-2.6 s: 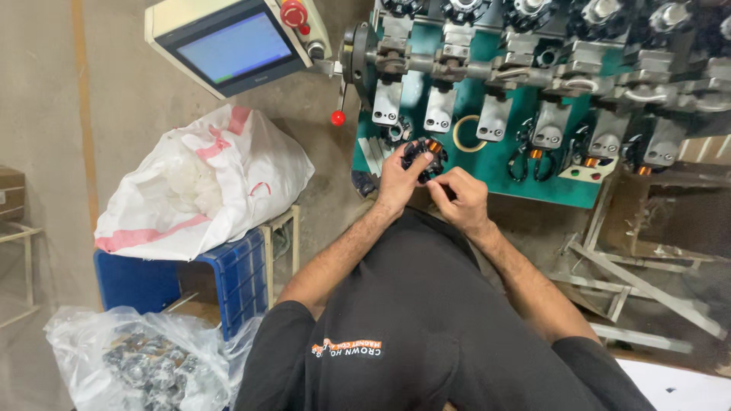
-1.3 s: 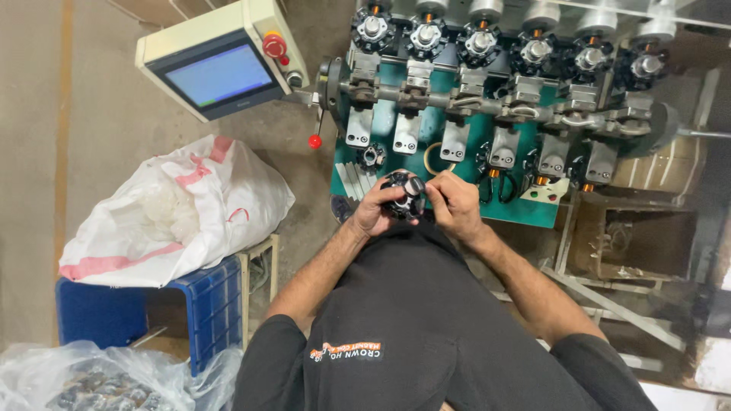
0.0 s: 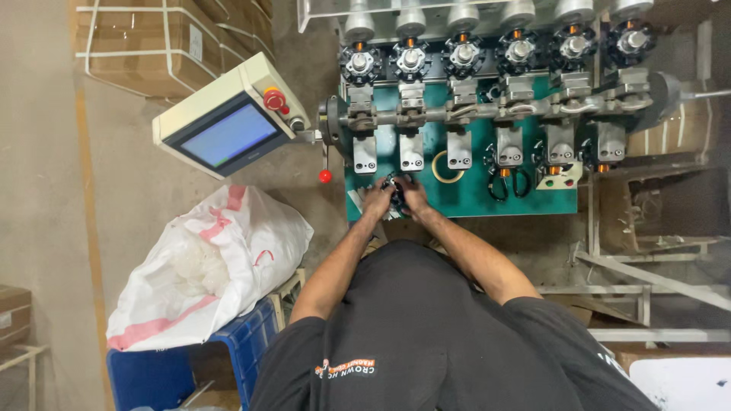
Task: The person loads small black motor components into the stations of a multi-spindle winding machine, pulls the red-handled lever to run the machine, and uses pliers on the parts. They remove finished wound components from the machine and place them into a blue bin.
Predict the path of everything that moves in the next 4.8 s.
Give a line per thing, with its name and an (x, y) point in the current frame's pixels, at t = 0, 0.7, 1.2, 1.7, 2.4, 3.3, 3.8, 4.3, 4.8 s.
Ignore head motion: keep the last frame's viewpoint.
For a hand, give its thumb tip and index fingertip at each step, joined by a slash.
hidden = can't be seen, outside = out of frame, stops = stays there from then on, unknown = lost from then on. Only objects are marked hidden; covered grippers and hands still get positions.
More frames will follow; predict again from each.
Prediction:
black wound stator: (395, 190) (685, 384) outside stops
stack of black wound stators: (396, 202) (715, 395) outside stops
black wound stator: (500, 158) (500, 158) (499, 158) (505, 161) (483, 209) (463, 182) (512, 189) (554, 219) (486, 204)
left hand: (401, 178)/(391, 169) (465, 160)/(473, 160) (472, 138)/(483, 141) (480, 136)/(488, 143) (476, 218)/(489, 194) (450, 170)/(456, 164) (507, 193)/(509, 169) (530, 224)/(563, 216) (485, 192)/(488, 188)
right hand: (395, 174)/(396, 177) (725, 389)/(714, 377) (694, 362)/(688, 361) (518, 156)/(497, 158) (486, 180)/(484, 204) (511, 205)/(510, 196) (550, 268)/(551, 267) (563, 205)/(542, 196) (495, 181)/(489, 174)

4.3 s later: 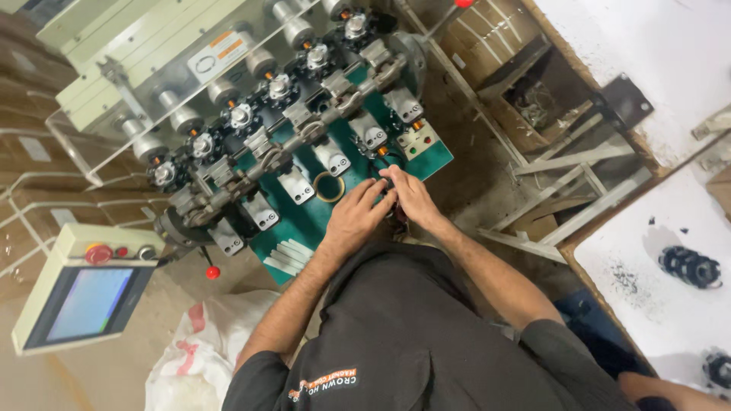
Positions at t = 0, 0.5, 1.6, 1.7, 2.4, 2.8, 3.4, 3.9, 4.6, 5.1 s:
black wound stator: (386, 196) (333, 217) (265, 266) (261, 281) (272, 272) (275, 241) (306, 245) (305, 225) stops
black wound stator: (372, 140) (372, 140) (372, 140) (372, 140) (372, 140) (372, 140) (372, 140) (372, 140) (378, 178) (301, 222)
white tape strip: (296, 246) (296, 246) (304, 250) (304, 250) (286, 253) (280, 226) hidden hidden hidden hidden
left hand: (379, 209)/(392, 189) (330, 207)/(335, 199) (265, 258)/(266, 254) (262, 274)/(263, 271) (286, 270)/(261, 258) (281, 242)/(272, 222) (304, 232)/(307, 228) (368, 187)/(369, 178) (375, 160)/(370, 160) (317, 215)/(308, 209)
right hand: (401, 174)/(387, 174) (331, 193)/(326, 189) (318, 247)/(323, 254) (316, 253)/(320, 260) (298, 250)/(308, 250) (286, 223)/(286, 216) (305, 233)/(307, 228) (395, 168)/(390, 168) (366, 150)/(367, 170) (344, 205)/(346, 207)

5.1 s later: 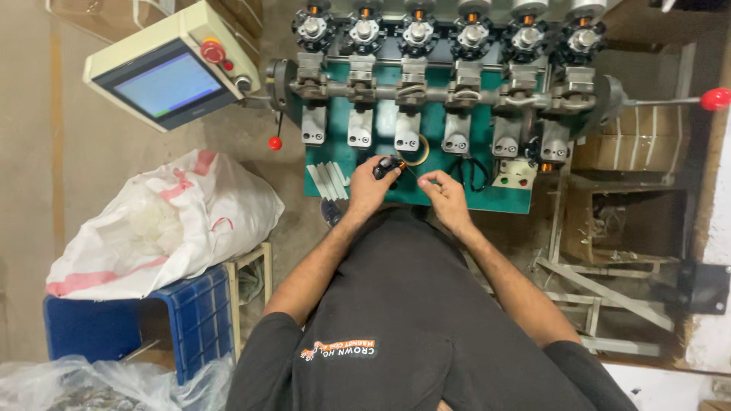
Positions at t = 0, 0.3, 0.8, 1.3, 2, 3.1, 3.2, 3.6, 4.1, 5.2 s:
black wound stator: (387, 168) (381, 178) (362, 160) (313, 181) (320, 185) (364, 188) (370, 169) (379, 170) (372, 168) (372, 168)
black wound stator: (544, 153) (544, 153) (544, 153) (544, 153) (544, 153) (544, 153) (544, 153) (544, 153) (544, 160) (461, 204)
white tape strip: (339, 176) (339, 176) (339, 176) (347, 196) (344, 178) hidden hidden hidden hidden hidden
left hand: (399, 172)/(395, 161) (390, 174)/(384, 162) (364, 153)/(371, 150) (319, 175)/(319, 173) (335, 187)/(327, 169) (370, 185)/(367, 170) (373, 170)/(365, 156) (411, 174)/(409, 156) (536, 128)/(539, 128) (461, 212)/(469, 189)
right hand: (421, 182)/(419, 184) (396, 165)/(392, 159) (369, 168)/(367, 163) (355, 196)/(354, 204) (361, 187)/(370, 195) (369, 187)/(380, 183) (375, 172)/(386, 171) (491, 199)/(489, 198) (583, 150)/(546, 155) (462, 183)/(460, 204)

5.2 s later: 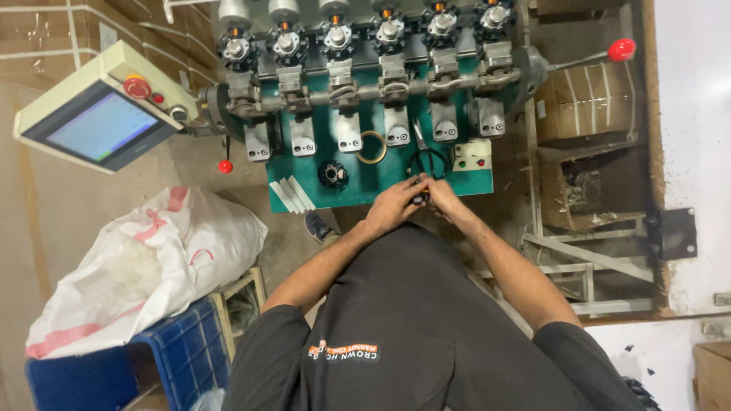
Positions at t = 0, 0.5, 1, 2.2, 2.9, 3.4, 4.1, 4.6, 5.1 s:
black wound stator: (332, 177) (332, 177) (332, 177) (332, 177) (332, 177) (332, 177) (332, 177) (332, 177) (354, 190)
black wound stator: (332, 172) (332, 172) (332, 172) (332, 172) (332, 172) (332, 172) (332, 172) (332, 172) (356, 185)
black wound stator: (420, 194) (366, 187) (334, 179) (257, 222) (264, 183) (293, 171) (287, 158) (323, 178) (356, 178)
white tape strip: (302, 193) (302, 193) (302, 193) (302, 193) (319, 173) (327, 166) (322, 160) hidden hidden
left hand: (423, 202)/(426, 178) (358, 166)/(374, 172) (327, 161)/(347, 166) (268, 216)/(267, 215) (293, 187)/(280, 170) (319, 177)/(307, 156) (317, 174)/(308, 138) (338, 190)/(330, 178) (358, 187)/(356, 176)
right hand: (421, 174)/(423, 194) (381, 168)/(378, 163) (367, 174)/(360, 168) (310, 204)/(310, 207) (334, 170)/(340, 177) (347, 175)/(358, 182) (331, 170)/(325, 149) (341, 190)/(349, 185) (360, 174)/(360, 181)

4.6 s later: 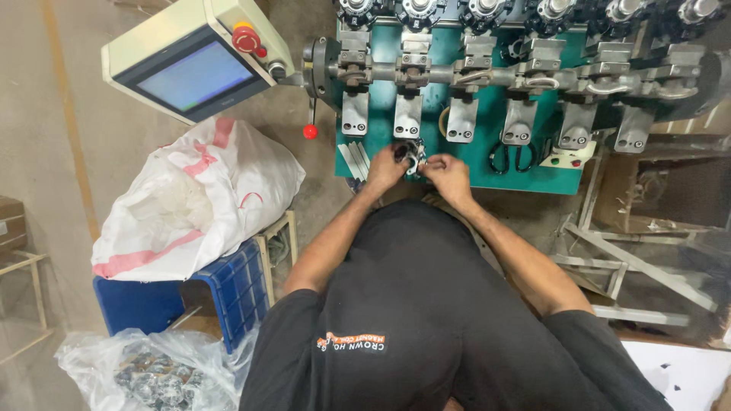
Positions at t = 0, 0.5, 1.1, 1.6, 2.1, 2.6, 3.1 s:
black wound stator: (413, 160) (435, 168) (638, 397) outside hidden hidden hidden
black wound stator: (413, 155) (438, 164) (634, 392) outside hidden hidden hidden
black wound stator: (408, 153) (444, 159) (631, 387) (641, 404) hidden hidden hidden
left hand: (414, 163)/(405, 146) (436, 164)/(434, 148) (471, 177)/(469, 174) (478, 182)/(475, 178) (341, 257)/(339, 257) (224, 352)/(218, 352) (248, 291)/(216, 301)
right hand: (418, 165)/(425, 159) (442, 150)/(435, 154) (651, 395)/(629, 398) (588, 236)/(582, 235) (438, 145)/(438, 148) (313, 243)/(318, 244) (355, 236)/(356, 238)

